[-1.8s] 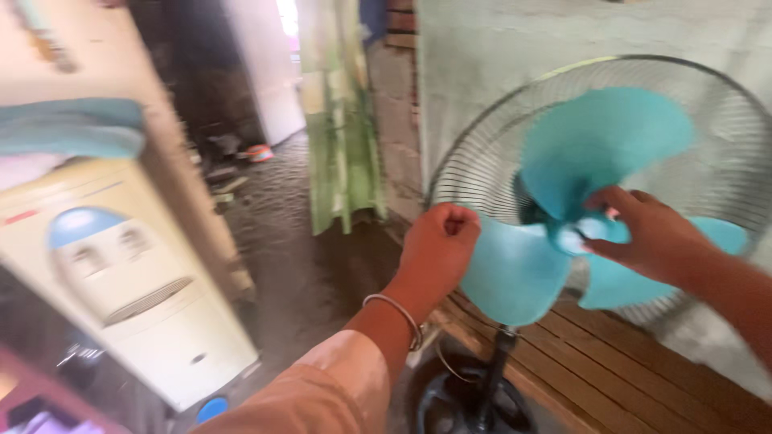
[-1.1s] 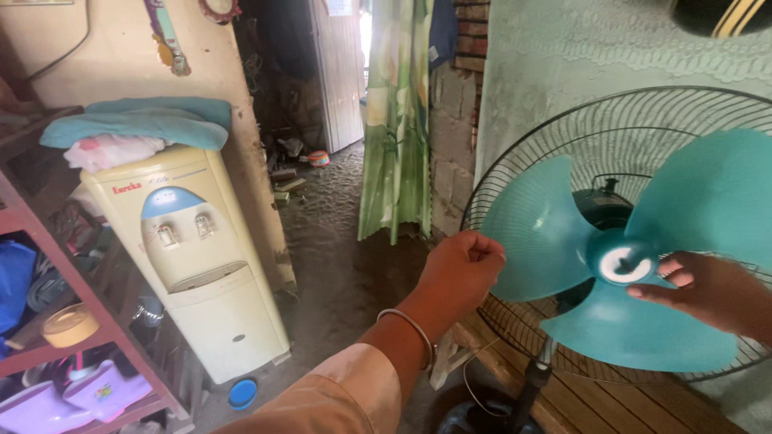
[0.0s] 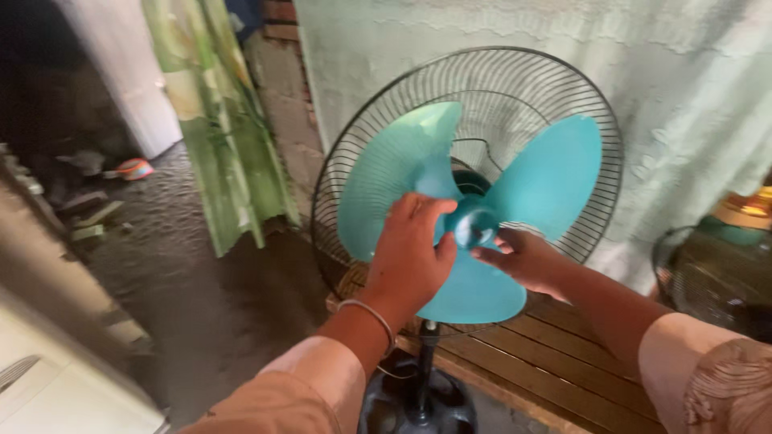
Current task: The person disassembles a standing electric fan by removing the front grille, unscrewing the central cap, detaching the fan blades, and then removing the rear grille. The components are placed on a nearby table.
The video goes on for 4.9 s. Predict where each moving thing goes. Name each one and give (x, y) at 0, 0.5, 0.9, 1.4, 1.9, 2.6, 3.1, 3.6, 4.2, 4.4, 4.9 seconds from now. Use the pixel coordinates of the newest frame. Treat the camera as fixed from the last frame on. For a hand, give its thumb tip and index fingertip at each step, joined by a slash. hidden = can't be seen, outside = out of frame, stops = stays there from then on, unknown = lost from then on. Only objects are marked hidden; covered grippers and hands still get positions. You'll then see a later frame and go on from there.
teal three-blade fan propeller: (474, 225) (476, 206) (489, 213) (484, 215) (486, 214) (473, 218) (474, 224) (471, 229) (470, 229) (465, 227) (459, 227)
left hand: (448, 240)/(449, 207) (487, 238)/(471, 213) (475, 251)/(464, 212) (476, 261)/(468, 198) (484, 261)/(484, 205) (480, 246)/(464, 219) (381, 188)/(360, 144) (333, 171)/(332, 163) (334, 172)/(335, 166) (331, 174)/(333, 165) (320, 178)/(322, 168)
right hand: (475, 254)/(488, 247) (485, 242)/(493, 250) (487, 245)/(503, 229) (479, 254)/(480, 208) (482, 250)/(487, 219) (481, 247)/(472, 213) (482, 246)/(483, 215) (482, 250)/(478, 213) (488, 245)/(479, 214) (485, 241)/(475, 203) (479, 240)/(470, 207)

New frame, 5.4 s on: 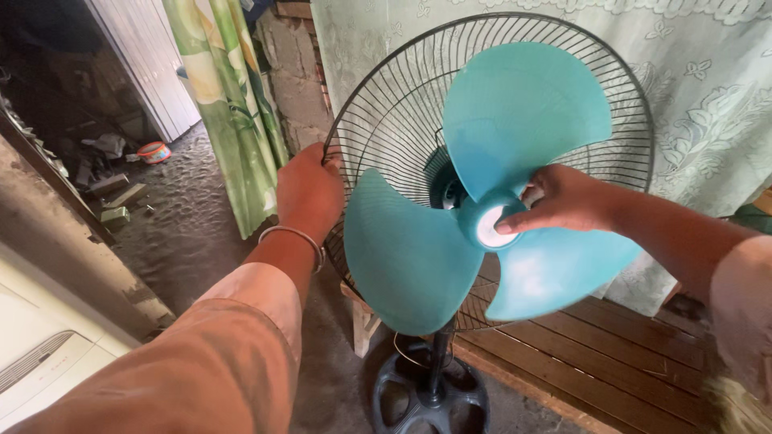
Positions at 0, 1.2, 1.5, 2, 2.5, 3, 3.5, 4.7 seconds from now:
teal three-blade fan propeller: (493, 221) outside outside outside outside stops
black wire rear fan grille: (485, 172) (449, 174) (456, 175) (461, 173) (475, 176) (485, 183) (488, 185) (543, 188)
black plastic grille lock nut: (452, 193) (452, 193) (452, 193) (452, 193) (452, 193) (452, 193) (452, 193) (521, 203)
left hand: (333, 161)/(329, 158) (321, 177)/(324, 173) (327, 175)/(326, 171) (331, 181)/(328, 176) (350, 184)/(341, 175) (357, 194)/(350, 186) (361, 198)/(348, 198) (463, 172)/(510, 98)
right hand: (498, 231)/(497, 190) (740, 268)/(723, 269) (757, 293)/(736, 292) (760, 294)/(748, 291) (704, 278)/(678, 273) (553, 190)/(545, 186) (511, 191)/(513, 198) (513, 203)/(521, 199)

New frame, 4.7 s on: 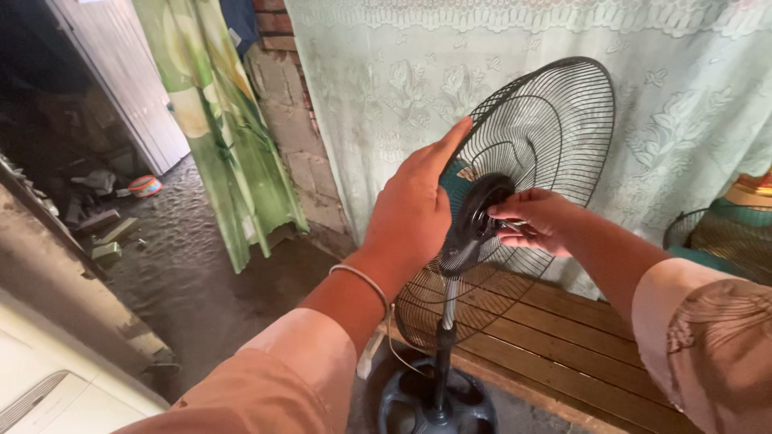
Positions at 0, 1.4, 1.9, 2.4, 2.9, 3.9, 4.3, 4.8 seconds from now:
black wire rear fan grille: (501, 203) (498, 198) (496, 203) (494, 203) (490, 200) (481, 206) stops
left hand: (432, 190)/(467, 118) (426, 196)/(460, 115) (417, 194)/(450, 119) (401, 193)/(432, 122) (401, 196)/(429, 123) (395, 201)/(426, 123) (391, 199)/(424, 121) (394, 203)/(421, 128)
right hand: (494, 212)/(502, 208) (491, 234)/(491, 203) (495, 202)/(498, 212) (487, 205)/(506, 210) (478, 210)/(502, 206) (500, 202)/(492, 218) (479, 213)/(493, 203) (503, 212)/(525, 196)

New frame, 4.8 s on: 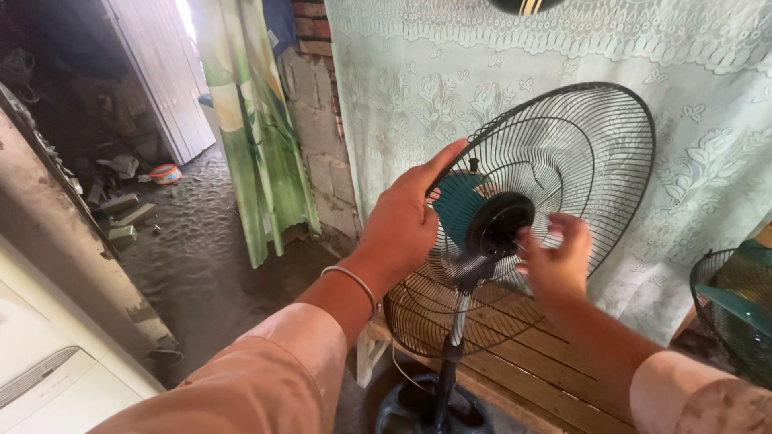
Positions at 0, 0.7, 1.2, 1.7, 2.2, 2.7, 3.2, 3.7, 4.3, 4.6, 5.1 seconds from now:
black wire rear fan grille: (511, 221) (516, 219) (519, 219) (516, 220) (513, 222) (491, 227) (491, 219) (501, 224) (513, 219) (507, 224) (516, 221)
left hand: (424, 211)/(461, 140) (426, 211)/(463, 140) (428, 217)/(467, 144) (430, 218)/(468, 145) (435, 219)/(470, 142) (435, 219)/(470, 135) (426, 221)/(460, 138) (426, 218)/(458, 144) (423, 219)/(452, 147) (421, 216)/(438, 154) (422, 217)/(442, 150)
right hand: (525, 231)/(548, 217) (512, 221)/(519, 234) (502, 257)/(514, 224) (508, 226)/(520, 229) (506, 254)/(518, 222) (520, 222)/(523, 238) (504, 252)/(521, 222) (512, 228)/(526, 225) (503, 255)/(520, 223) (518, 225)/(539, 229) (499, 255)/(521, 226)

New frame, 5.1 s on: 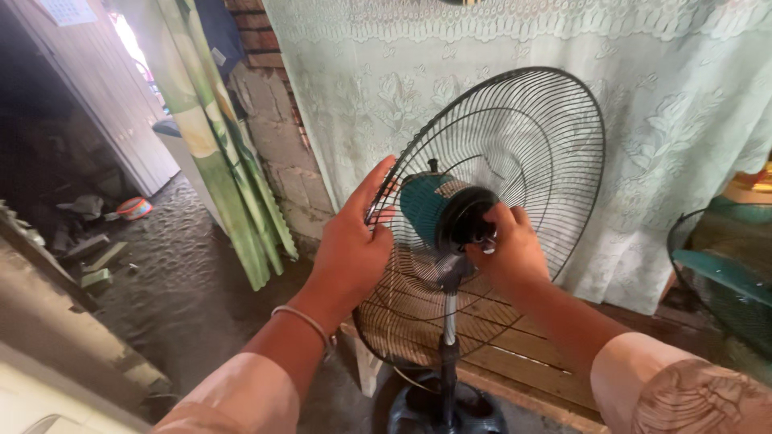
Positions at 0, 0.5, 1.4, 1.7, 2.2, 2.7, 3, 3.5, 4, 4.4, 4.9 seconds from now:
right hand: (473, 250)/(490, 218) (496, 216)/(495, 243) (482, 215)/(488, 235) (474, 250)/(486, 220) (480, 215)/(496, 226) (482, 251)/(473, 235) (501, 215)/(506, 236) (476, 244)/(493, 209) (475, 238)/(493, 209) (494, 213)/(509, 219) (475, 251)/(484, 219)

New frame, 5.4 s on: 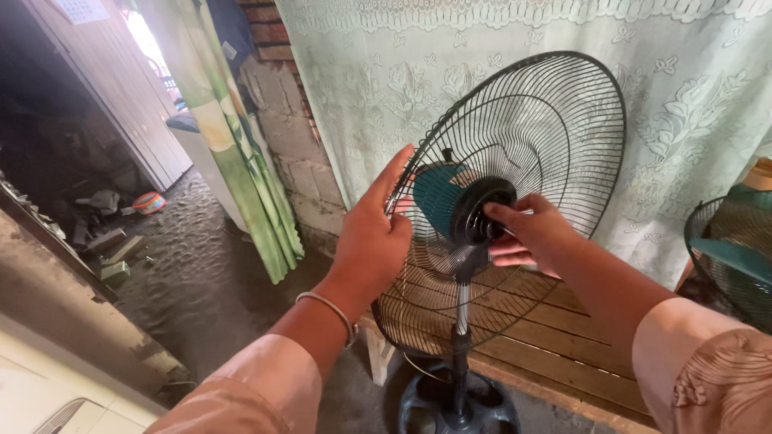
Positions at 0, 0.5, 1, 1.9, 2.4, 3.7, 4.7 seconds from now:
black wire rear fan grille: (492, 207) (494, 209) (496, 207) (502, 206) (481, 208) (430, 202) (547, 189)
black plastic grille lock nut: (496, 217) (496, 219) (501, 219) (541, 243) (575, 276) (599, 346) (699, 415)
left hand: (398, 219)/(408, 145) (404, 216)/(407, 150) (404, 219)/(413, 146) (412, 216)/(412, 153) (376, 205)/(382, 153) (322, 201)/(323, 174) (404, 198)/(400, 160)
right hand: (491, 208)/(507, 212) (482, 256)/(488, 229) (498, 244)/(504, 203) (535, 245)/(554, 230) (574, 273)/(590, 266) (594, 351)/(620, 334) (732, 411)/(714, 408)

